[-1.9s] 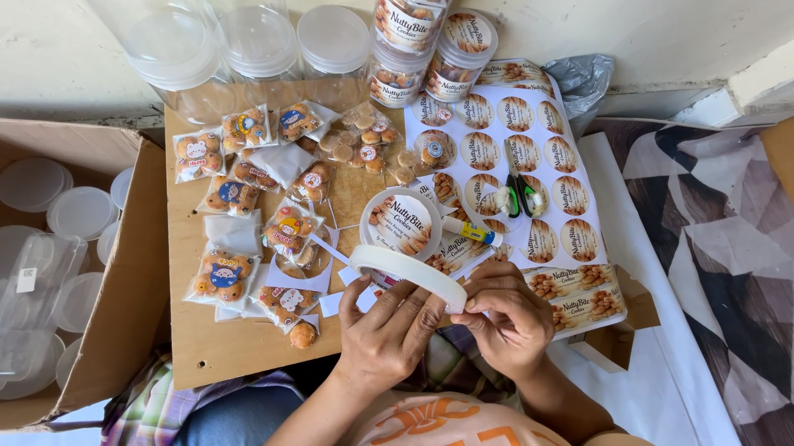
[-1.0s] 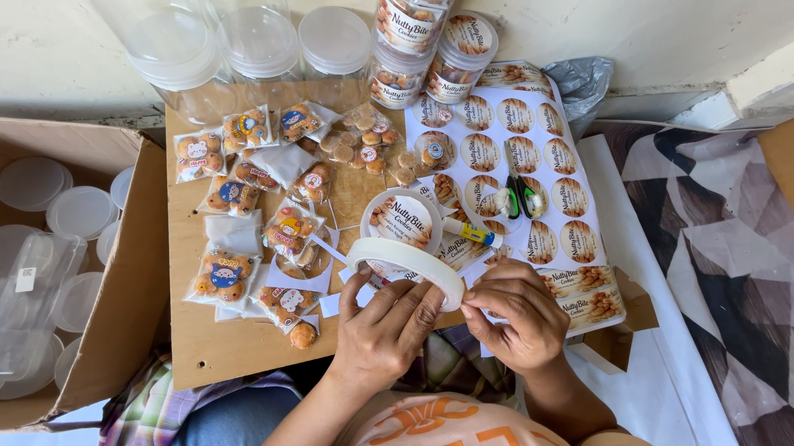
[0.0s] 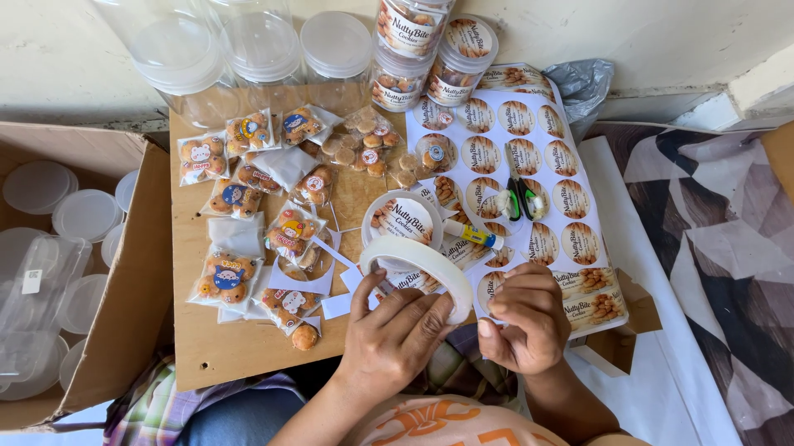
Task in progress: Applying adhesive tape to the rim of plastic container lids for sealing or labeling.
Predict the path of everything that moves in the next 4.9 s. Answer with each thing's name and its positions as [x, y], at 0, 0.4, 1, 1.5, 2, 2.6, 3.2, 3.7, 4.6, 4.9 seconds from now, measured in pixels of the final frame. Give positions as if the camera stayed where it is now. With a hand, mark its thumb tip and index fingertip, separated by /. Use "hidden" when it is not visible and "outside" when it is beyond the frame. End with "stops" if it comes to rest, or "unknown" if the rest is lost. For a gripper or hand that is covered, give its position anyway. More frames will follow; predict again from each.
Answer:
roll of clear adhesive tape: [416, 280] [406, 275] [423, 287] [388, 274] [399, 276] [410, 288] [400, 288] [403, 286] [397, 279] [408, 283]
left hand: [456, 317]/[447, 299] [441, 311]/[440, 289] [448, 318]/[456, 300] [433, 307]/[426, 287] [436, 309]/[437, 283] [450, 318]/[446, 298] [449, 311]/[436, 298] [445, 315]/[441, 291] [433, 305]/[434, 282] [438, 310]/[441, 289]
right hand: [485, 323]/[498, 307] [461, 309]/[469, 296] [476, 319]/[485, 306] [461, 328]/[475, 294] [456, 313]/[467, 296] [472, 319]/[478, 308] [469, 317]/[468, 298] [470, 301]/[473, 290] [461, 303]/[465, 290] [467, 306]/[476, 296]

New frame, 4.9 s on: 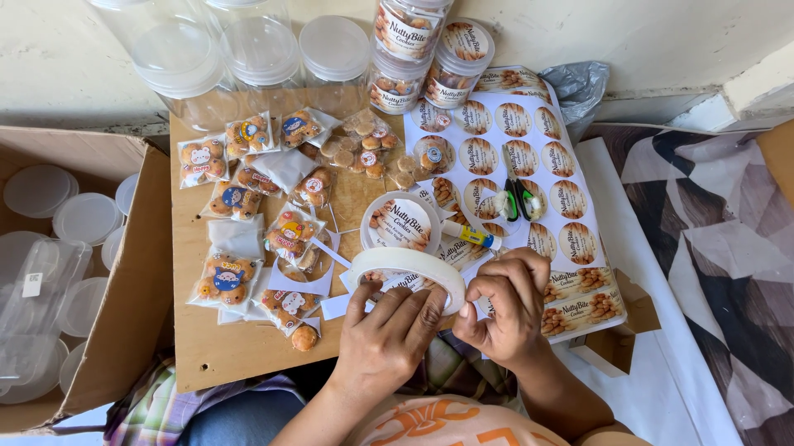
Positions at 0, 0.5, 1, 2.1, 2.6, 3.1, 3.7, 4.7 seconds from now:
roll of clear adhesive tape: [407, 284] [411, 285] [394, 278] [343, 306] [333, 288] [327, 279] [314, 262] [314, 239]
NuttyBite cookie jar with labeled lid: [399, 232] [399, 232] [399, 232] [399, 232] [399, 232] [399, 229] [391, 226] [406, 247]
left hand: [437, 310]/[440, 289] [453, 325]/[446, 299] [445, 313]/[431, 286] [388, 322]/[369, 348] [383, 291]/[361, 319] [377, 280]/[355, 306] [366, 265]/[344, 282] [367, 267]/[344, 253]
right hand: [465, 305]/[474, 296] [463, 330]/[472, 319] [452, 308]/[467, 306] [457, 273]/[462, 277] [448, 254]/[451, 253] [436, 248]/[447, 244] [393, 289]/[360, 183] [419, 275]/[375, 199]

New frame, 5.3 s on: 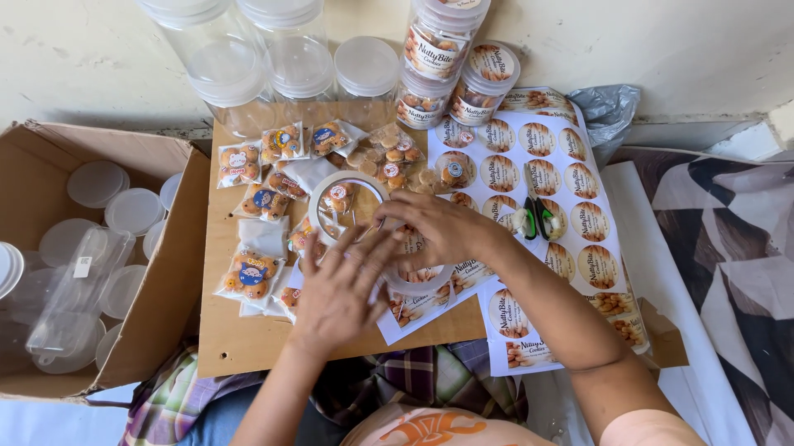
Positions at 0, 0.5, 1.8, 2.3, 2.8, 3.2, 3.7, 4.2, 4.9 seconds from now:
roll of clear adhesive tape: [350, 209] [359, 195] [475, 213] [489, 226] [500, 257] [499, 283] [481, 310] [477, 311] [451, 342]
NuttyBite cookie jar with labeled lid: [416, 256] [411, 254] [420, 261] [409, 261] [409, 260] [409, 256] [413, 242] [413, 242] [409, 237]
left hand: [386, 284]/[399, 237] [438, 292]/[428, 235] [445, 286]/[423, 236] [431, 293]/[415, 239] [428, 289]/[415, 236] [436, 282]/[412, 230] [447, 264]/[416, 218] [421, 280]/[416, 229] [425, 276]/[412, 237]
right hand: [388, 271]/[370, 215] [411, 220]/[383, 205] [507, 244]/[500, 222] [523, 253]/[514, 227] [539, 284]/[530, 259] [539, 315]/[532, 288] [521, 342]/[512, 315] [509, 353]/[506, 321] [487, 378]/[478, 353]

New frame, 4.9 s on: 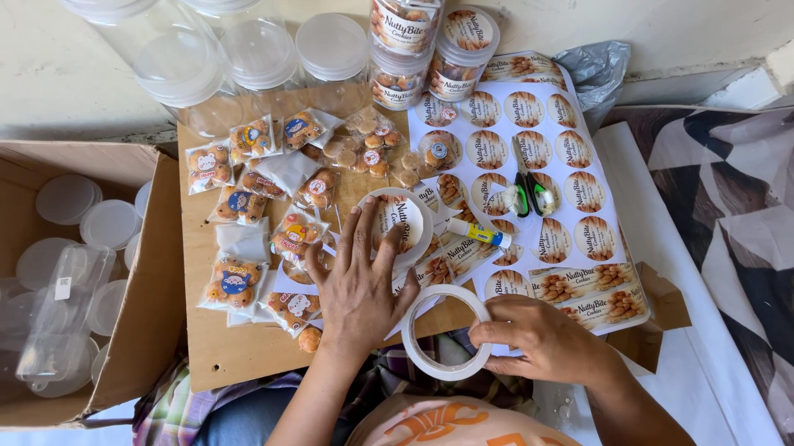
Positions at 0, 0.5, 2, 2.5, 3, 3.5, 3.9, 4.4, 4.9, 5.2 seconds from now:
roll of clear adhesive tape: [447, 332] [443, 337] [393, 337] [389, 345] [386, 345] [385, 342] [388, 342] [382, 339] stops
NuttyBite cookie jar with labeled lid: [393, 229] [393, 230] [391, 239] [401, 242] [403, 243] [409, 241] stops
green and black scissors: [526, 182] [526, 182] [525, 182] [520, 193] [473, 332] [465, 324] stops
left hand: [413, 269]/[396, 230] [426, 269]/[399, 234] [423, 385]/[392, 259] [416, 392]/[396, 261] [412, 391]/[395, 257] [407, 383]/[392, 252] [409, 381]/[398, 253] [406, 379]/[398, 249] stops
right hand: [486, 365]/[475, 341] [454, 379]/[457, 363] [523, 210]/[539, 201] [538, 227]/[544, 209] [513, 364]/[481, 322] [499, 323]/[495, 324] [499, 372]/[457, 305] [484, 368]/[489, 323] [501, 376]/[483, 321] [495, 373]/[483, 321]

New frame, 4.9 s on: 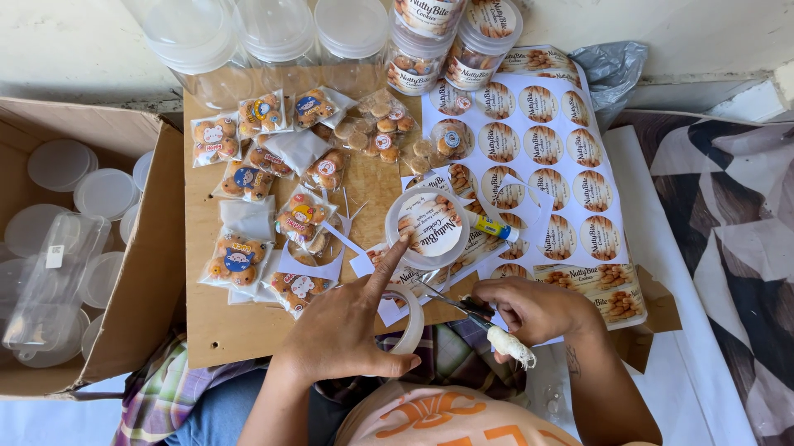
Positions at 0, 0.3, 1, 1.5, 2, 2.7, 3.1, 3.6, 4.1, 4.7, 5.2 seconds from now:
roll of clear adhesive tape: [390, 325] [388, 324] [387, 323] [387, 325] [381, 327] [379, 332] [351, 331] [341, 312] [317, 305] [290, 291] [290, 292]
NuttyBite cookie jar with labeled lid: [427, 229] [427, 229] [427, 229] [427, 229] [427, 228] [429, 234] [426, 240] [426, 240] [426, 240] [426, 240] [413, 249]
green and black scissors: [471, 315] [471, 316] [471, 317] [461, 313] [473, 319] [464, 306] [487, 332] [507, 216] [492, 182] stops
left hand: [410, 363]/[408, 235] [408, 363]/[409, 237] [407, 362]/[410, 237] [404, 362]/[407, 238] [401, 357]/[406, 237] [397, 363]/[402, 242] [364, 378]/[377, 251] [364, 359]/[353, 241] [345, 355]/[328, 236] [325, 333]/[297, 223] [324, 332]/[300, 225]
right hand: [500, 368]/[484, 313] [494, 365]/[484, 313] [493, 375]/[481, 315] [487, 323]/[481, 314] [495, 378]/[482, 317] [467, 348]/[500, 320] [499, 366]/[473, 324] [514, 241]/[536, 225] [518, 200]/[512, 202] [465, 270]/[425, 208] [408, 303]/[374, 245]

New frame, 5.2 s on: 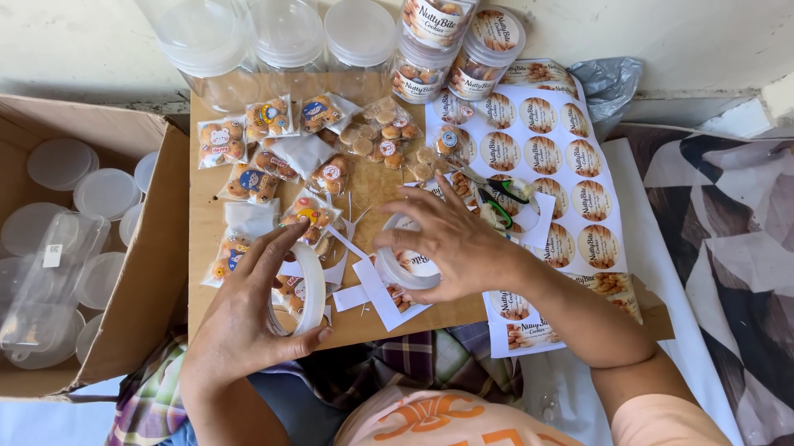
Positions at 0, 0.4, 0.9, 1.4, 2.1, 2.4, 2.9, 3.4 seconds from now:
roll of clear adhesive tape: [295, 290] [298, 294] [348, 255] [369, 242] [384, 242] [390, 249] stops
NuttyBite cookie jar with labeled lid: [416, 250] [423, 244] [430, 243] [449, 239] [511, 240] [473, 248] [524, 95] outside
left hand: [328, 331]/[306, 224] [329, 340]/[312, 229] [384, 271]/[338, 193] [400, 255]/[353, 178] [437, 287]/[427, 198] [486, 305]/[430, 199] [445, 326]/[420, 278] [190, 382]/[149, 374]
right hand: [410, 304]/[378, 246] [416, 330]/[397, 211] [432, 312]/[461, 187] [428, 277]/[474, 202] [549, 274]/[530, 184] [486, 308]/[502, 181] [505, 120]/[553, 72] [522, 10]/outside

